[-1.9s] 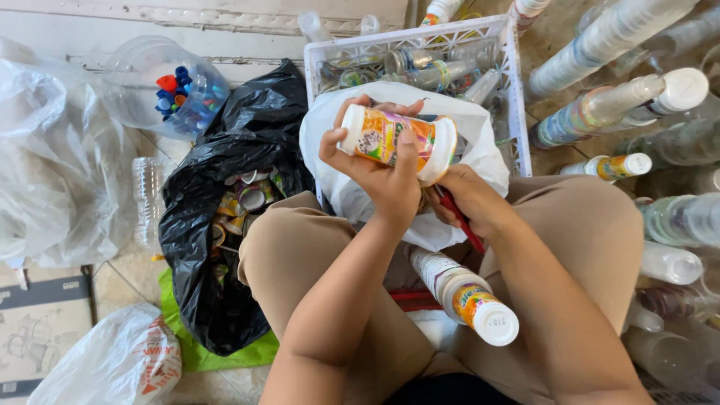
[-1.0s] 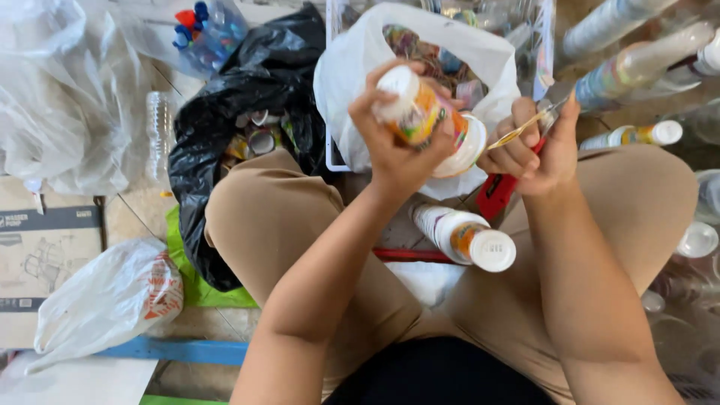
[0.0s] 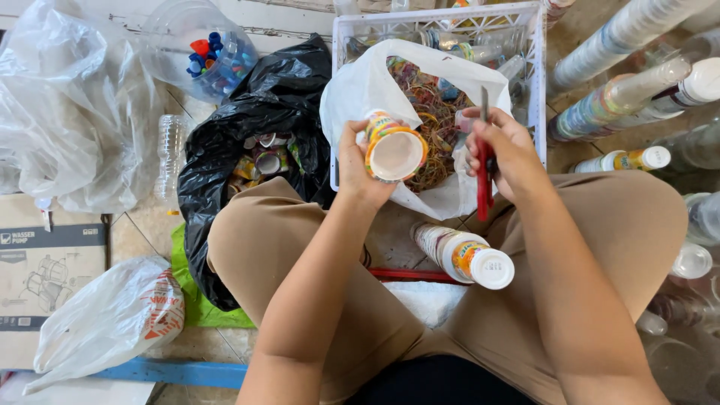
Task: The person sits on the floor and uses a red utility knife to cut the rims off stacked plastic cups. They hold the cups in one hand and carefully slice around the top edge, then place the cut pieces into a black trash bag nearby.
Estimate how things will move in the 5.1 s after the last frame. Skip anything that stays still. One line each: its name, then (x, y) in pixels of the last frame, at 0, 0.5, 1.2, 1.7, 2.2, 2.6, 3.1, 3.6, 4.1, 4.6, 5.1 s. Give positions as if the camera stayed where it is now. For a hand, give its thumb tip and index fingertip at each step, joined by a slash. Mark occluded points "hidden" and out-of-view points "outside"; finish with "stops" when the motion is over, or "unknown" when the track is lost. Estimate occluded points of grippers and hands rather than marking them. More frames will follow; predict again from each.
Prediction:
orange-labelled white plastic cups: (393, 149) (423, 138) (424, 129) (407, 106) (404, 103) (398, 108) (411, 114) (416, 120) (408, 115) (406, 110) (473, 104)
red utility knife: (485, 163) (486, 166) (502, 158) (485, 213) (476, 207) (483, 211) (478, 209) (483, 213) (482, 211) (484, 211) (542, 221)
left hand: (369, 122)/(382, 121) (403, 114)/(418, 116) (418, 127)/(416, 113) (420, 129)/(381, 82) (420, 128)/(368, 80) (413, 126)/(356, 84) (428, 132)/(370, 81) (428, 140)/(374, 90) (429, 135)/(369, 85) (427, 124)/(366, 80) (482, 131)/(453, 83)
right hand: (471, 129)/(467, 114) (458, 156)/(465, 149) (470, 154)/(475, 142) (464, 151)/(451, 169) (460, 148)/(450, 169) (465, 148)/(454, 164) (461, 151)/(450, 167) (464, 151)/(454, 169) (460, 157)/(449, 173) (459, 157)/(449, 174) (530, 153)/(516, 162)

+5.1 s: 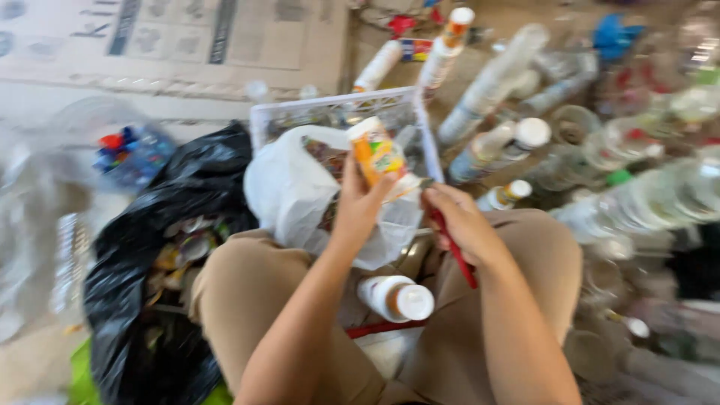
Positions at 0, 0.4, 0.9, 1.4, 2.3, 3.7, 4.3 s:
orange-labelled white plastic cups: (380, 158) (387, 157) (390, 154) (392, 157) (394, 160) (314, 135) (338, 119)
red utility knife: (450, 242) (454, 252) (463, 252) (459, 251) (452, 251) (445, 215) (445, 195)
left hand: (392, 177)/(362, 142) (400, 171)/(376, 139) (405, 169)/(380, 138) (404, 174)/(380, 143) (412, 173)/(385, 149) (333, 138)/(299, 128) (351, 124)/(334, 115)
right hand: (430, 190)/(421, 198) (435, 192)/(427, 207) (442, 198)/(435, 212) (440, 199)/(435, 214) (442, 191)/(427, 214) (390, 231)/(402, 211) (407, 162)/(413, 171)

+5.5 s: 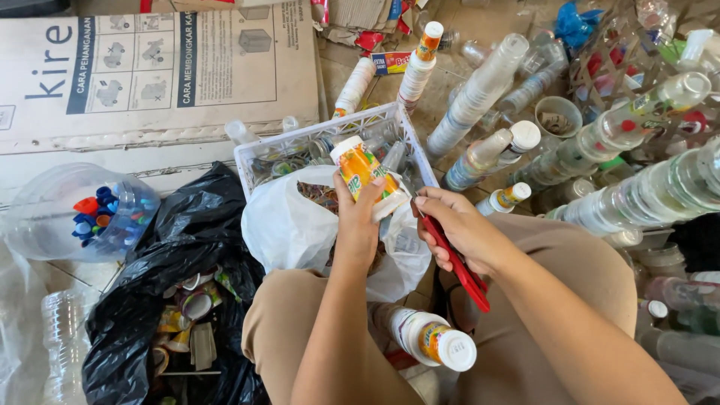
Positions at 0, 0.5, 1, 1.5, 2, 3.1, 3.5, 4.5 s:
orange-labelled white plastic cups: (368, 175) (367, 173) (368, 174) (359, 175) (364, 175) (367, 171) (364, 169) (314, 198)
red utility knife: (453, 258) (453, 257) (455, 258) (454, 257) (455, 261) (455, 257) (454, 259) (412, 269)
left hand: (378, 177)/(358, 162) (379, 174)/(354, 164) (382, 174)/(357, 165) (375, 173)/(344, 166) (384, 176)/(348, 161) (386, 169)/(355, 155) (385, 168)/(348, 159) (336, 207)/(291, 184)
right hand: (418, 203)/(412, 211) (420, 204)/(413, 212) (422, 205)/(415, 214) (426, 203)/(418, 212) (421, 216)/(413, 225) (420, 210)/(414, 220) (418, 214)/(413, 224) (379, 221)/(376, 234)

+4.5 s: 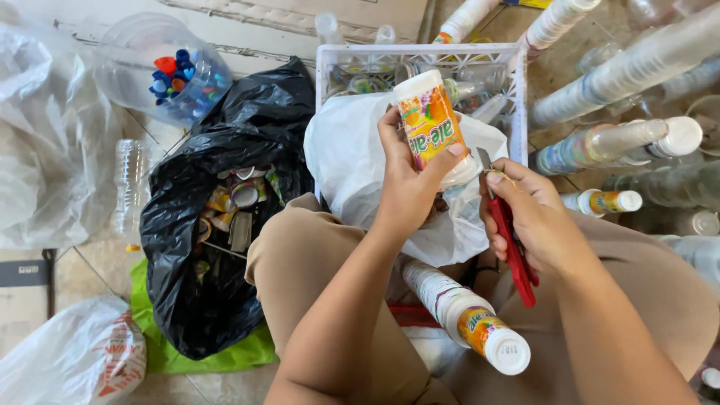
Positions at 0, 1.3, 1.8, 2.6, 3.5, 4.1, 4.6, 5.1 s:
orange-labelled white plastic cups: (433, 128) (434, 148) (401, 141) (411, 150) (413, 133) (408, 134) (407, 133) (416, 140)
red utility knife: (509, 239) (506, 213) (502, 220) (475, 203) (484, 236) (483, 250) (483, 246) (481, 259)
left hand: (456, 144)/(411, 106) (451, 161)/(415, 134) (427, 159)/(380, 131) (384, 146)/(410, 135) (397, 157)/(410, 108) (398, 169)/(392, 99) (401, 168)/(399, 103) (414, 168)/(398, 103)
right hand: (492, 177)/(482, 189) (484, 192)/(487, 173) (475, 197)/(480, 195) (494, 165)/(475, 148) (468, 201)/(459, 191) (464, 209)/(454, 200) (462, 201)/(449, 197) (462, 206)/(450, 204)

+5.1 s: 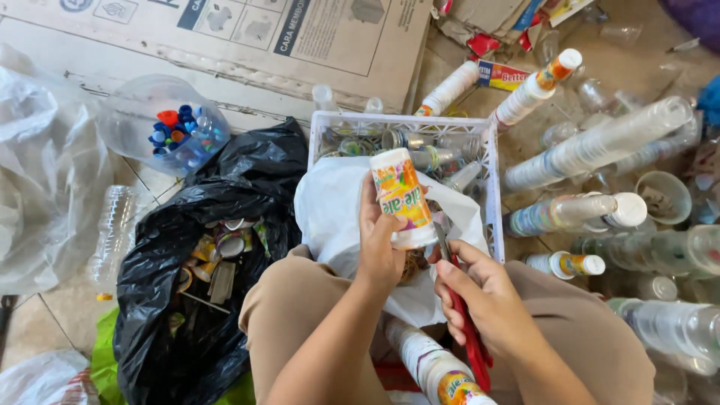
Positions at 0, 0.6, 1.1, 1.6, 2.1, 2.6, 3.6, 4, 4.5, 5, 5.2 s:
orange-labelled white plastic cups: (402, 199) (406, 204) (400, 202) (408, 200) (409, 203) (429, 197) (543, 215) (482, 200) (397, 173) (349, 176) (360, 185)
red utility knife: (464, 315) (467, 308) (469, 304) (468, 305) (470, 306) (490, 304) (593, 364) (549, 335) (475, 286) (466, 234) (432, 227)
left hand: (399, 226)/(385, 165) (400, 230)/(390, 168) (398, 227)/(385, 169) (401, 229)/(395, 170) (407, 226)/(387, 168) (430, 222)/(402, 170) (543, 246)/(539, 168) (484, 223)/(478, 159) (406, 192)/(387, 164) (348, 190)/(327, 153) (357, 193)/(345, 163)
right hand: (444, 262)/(433, 260) (450, 257)/(441, 257) (452, 256)/(443, 254) (449, 257)/(440, 252) (453, 254)/(441, 248) (473, 253)/(463, 245) (606, 287)/(585, 312) (548, 257)/(534, 285) (450, 215)/(444, 235) (423, 230)/(446, 233) (418, 242)/(427, 239)

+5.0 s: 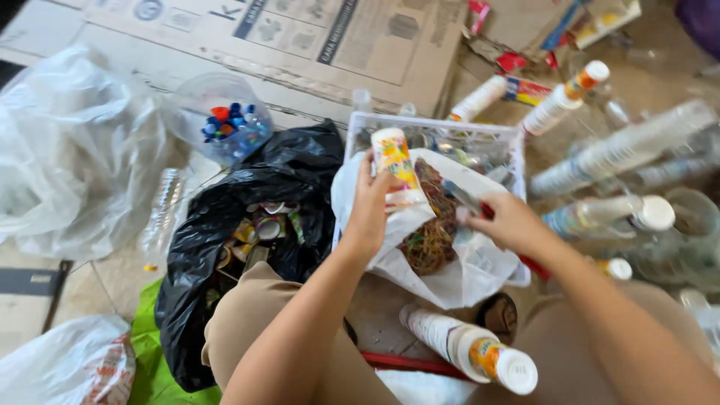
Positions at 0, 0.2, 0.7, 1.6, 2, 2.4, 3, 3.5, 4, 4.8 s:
orange-labelled white plastic cups: (397, 169) (406, 179) (427, 182) (442, 175) (450, 185) (444, 175) (439, 176) stops
red utility knife: (504, 231) (470, 225) (494, 236) (507, 221) (512, 231) (508, 257) (503, 265) (504, 268) (510, 271) (501, 275)
left hand: (398, 180)/(378, 149) (405, 184)/(391, 160) (422, 171)/(428, 172) (424, 168)/(444, 168) (436, 177)/(452, 174) (434, 181)/(449, 157) (442, 172)/(415, 144) (442, 171)/(402, 134) (440, 170)/(400, 134) (448, 180)/(410, 128)
right hand: (462, 224)/(484, 229) (455, 237)/(464, 236) (479, 202)/(473, 199) (507, 205)/(506, 181) (519, 189)/(509, 192) (499, 210)/(488, 214) (491, 211)/(478, 220) (492, 210)/(481, 221) (496, 216)/(487, 226) (486, 227)/(481, 231)

